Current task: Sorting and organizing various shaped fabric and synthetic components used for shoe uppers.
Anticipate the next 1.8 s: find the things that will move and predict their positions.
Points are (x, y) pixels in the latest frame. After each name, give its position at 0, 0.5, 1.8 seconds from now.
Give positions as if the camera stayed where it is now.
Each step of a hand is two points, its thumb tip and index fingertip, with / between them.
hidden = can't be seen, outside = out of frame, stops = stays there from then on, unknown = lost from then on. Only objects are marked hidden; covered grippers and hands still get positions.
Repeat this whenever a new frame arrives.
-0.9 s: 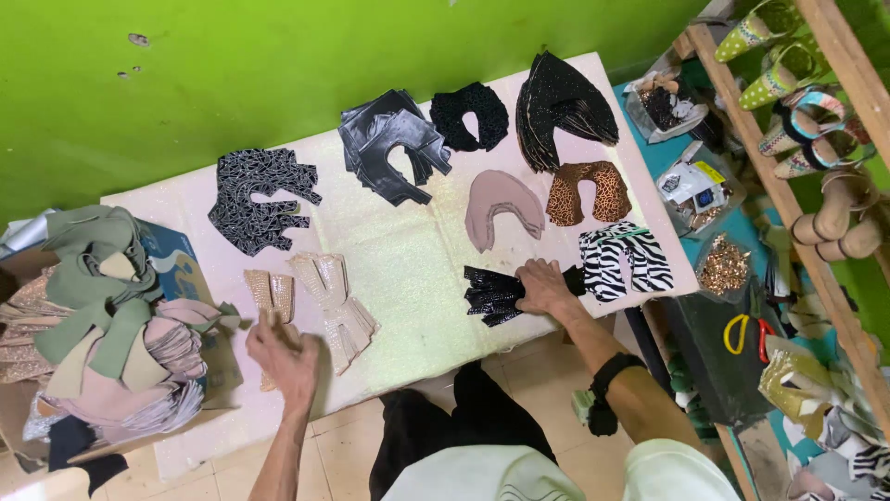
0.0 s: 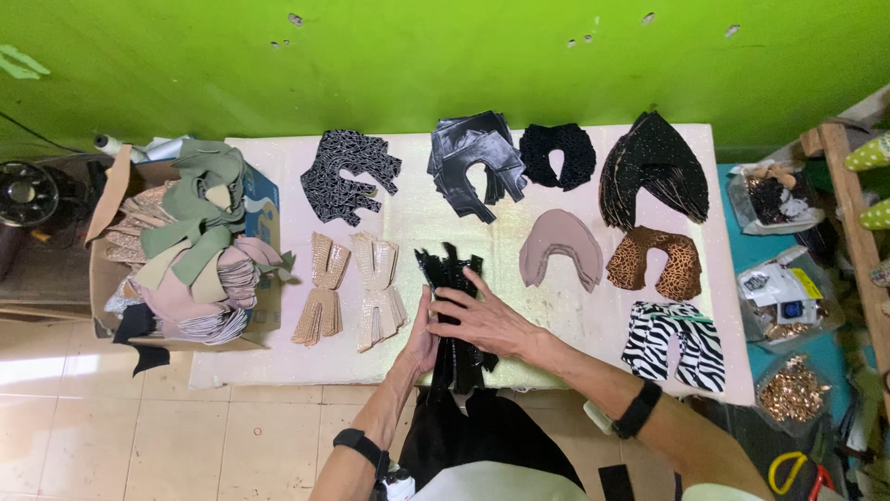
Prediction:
stack of glossy black strap pieces: (455, 317) (421, 313) (385, 300)
left hand: (425, 290)/(468, 303) (431, 309)/(435, 295) (389, 307)/(391, 289)
right hand: (464, 329)/(431, 327) (433, 299)/(448, 285) (403, 291)/(408, 286)

